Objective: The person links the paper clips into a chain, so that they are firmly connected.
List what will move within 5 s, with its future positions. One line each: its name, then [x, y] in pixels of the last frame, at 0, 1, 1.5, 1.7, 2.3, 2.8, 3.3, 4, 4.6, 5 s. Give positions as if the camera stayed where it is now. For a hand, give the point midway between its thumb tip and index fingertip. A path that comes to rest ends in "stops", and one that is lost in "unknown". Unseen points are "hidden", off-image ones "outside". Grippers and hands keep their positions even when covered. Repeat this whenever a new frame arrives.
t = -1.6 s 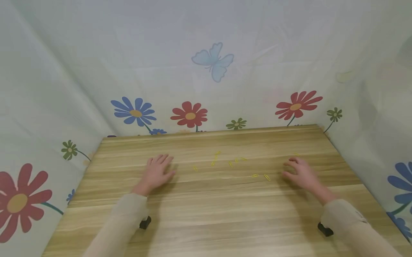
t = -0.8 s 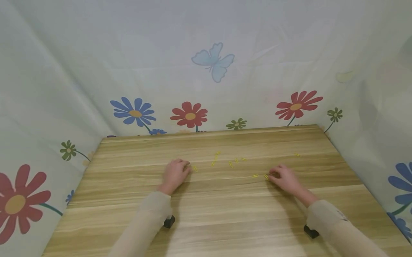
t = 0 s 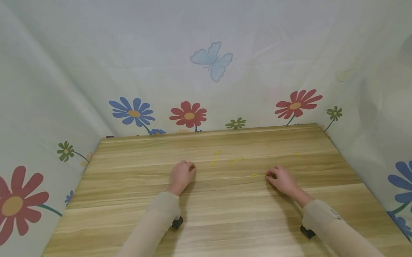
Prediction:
yellow paper clip: [194, 169] [195, 171] [195, 170] [195, 170] [196, 171] [196, 171] [196, 171] [203, 169] [217, 173] [225, 177]
yellow paper clip: [267, 176] [267, 178] [268, 176] [268, 176] [268, 176] [267, 176] [268, 176] [265, 173] [249, 169] [241, 171]
left hand: [192, 167] [190, 170] [189, 170] [190, 170] [191, 171] [190, 171] [189, 171] [198, 168] [211, 168] [218, 172]
right hand: [261, 175] [264, 176] [264, 177] [264, 177] [265, 177] [265, 177] [266, 176] [262, 174] [247, 170] [239, 170]

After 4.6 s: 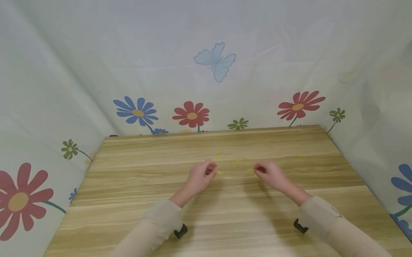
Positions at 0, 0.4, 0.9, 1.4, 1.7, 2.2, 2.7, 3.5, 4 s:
yellow paper clip: [220, 172] [227, 176] [233, 179] [234, 179] [234, 179] [232, 179] [230, 180] stops
yellow paper clip: [251, 169] [243, 170] [238, 174] [235, 175] [235, 176] [235, 177] [237, 178] [234, 179] [233, 181]
left hand: [213, 168] [220, 172] [225, 176] [225, 176] [225, 176] [223, 176] [222, 176] [226, 181] [228, 183]
right hand: [249, 170] [241, 170] [236, 173] [234, 176] [234, 176] [235, 177] [235, 177] [231, 177] [230, 181]

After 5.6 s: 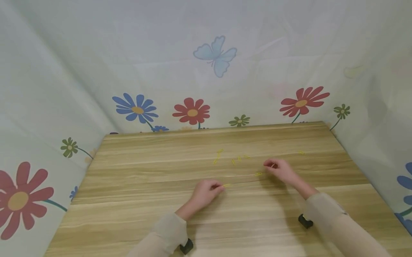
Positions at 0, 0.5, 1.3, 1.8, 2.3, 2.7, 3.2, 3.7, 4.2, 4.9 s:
yellow paper clip: [259, 173] [259, 173] [254, 172] [251, 172] [253, 173] [252, 173] [251, 175] [251, 175] [250, 175] [248, 173]
right hand: [259, 165] [257, 172] [248, 170] [247, 172] [250, 174] [249, 174] [249, 175] [249, 176] [249, 176] [246, 173]

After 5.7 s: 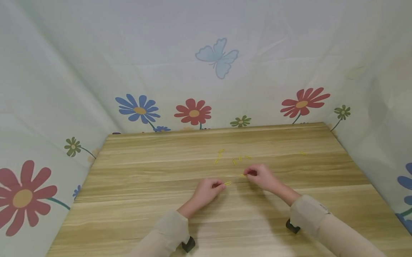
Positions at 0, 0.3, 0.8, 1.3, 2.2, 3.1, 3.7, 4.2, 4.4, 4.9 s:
yellow paper clip: [244, 176] [241, 176] [237, 179] stops
right hand: [241, 174] [238, 175] [234, 176] [233, 177] [231, 177] [231, 177] [231, 176] [235, 173] [235, 174] [233, 176]

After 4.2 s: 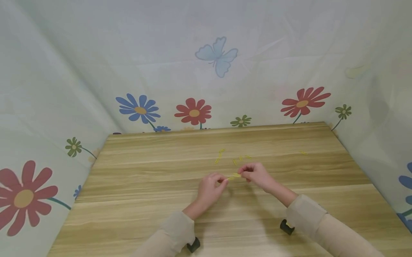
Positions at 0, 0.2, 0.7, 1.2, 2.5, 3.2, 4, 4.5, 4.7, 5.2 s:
right hand: [235, 173] [235, 173] [233, 176] [233, 177] [231, 180] [231, 179] [233, 176] [232, 176] [232, 177] [231, 179]

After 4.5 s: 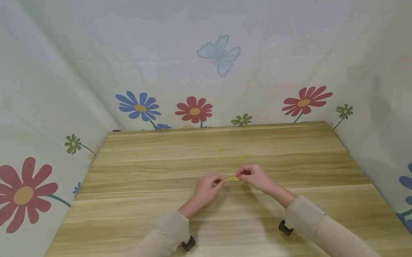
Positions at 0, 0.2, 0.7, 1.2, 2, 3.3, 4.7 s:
yellow paper clip: [234, 179] [233, 180] [233, 183] [234, 185] [230, 185] [227, 187] [228, 188]
yellow paper clip: [236, 178] [236, 179] [234, 181] [234, 184] [231, 185] [227, 187] [228, 188]
yellow paper clip: [305, 151] [305, 151] [305, 151] [305, 151] [305, 151] hidden [293, 160]
right hand: [233, 176] [232, 176] [231, 179] [231, 181] [245, 171] [293, 148] [287, 160]

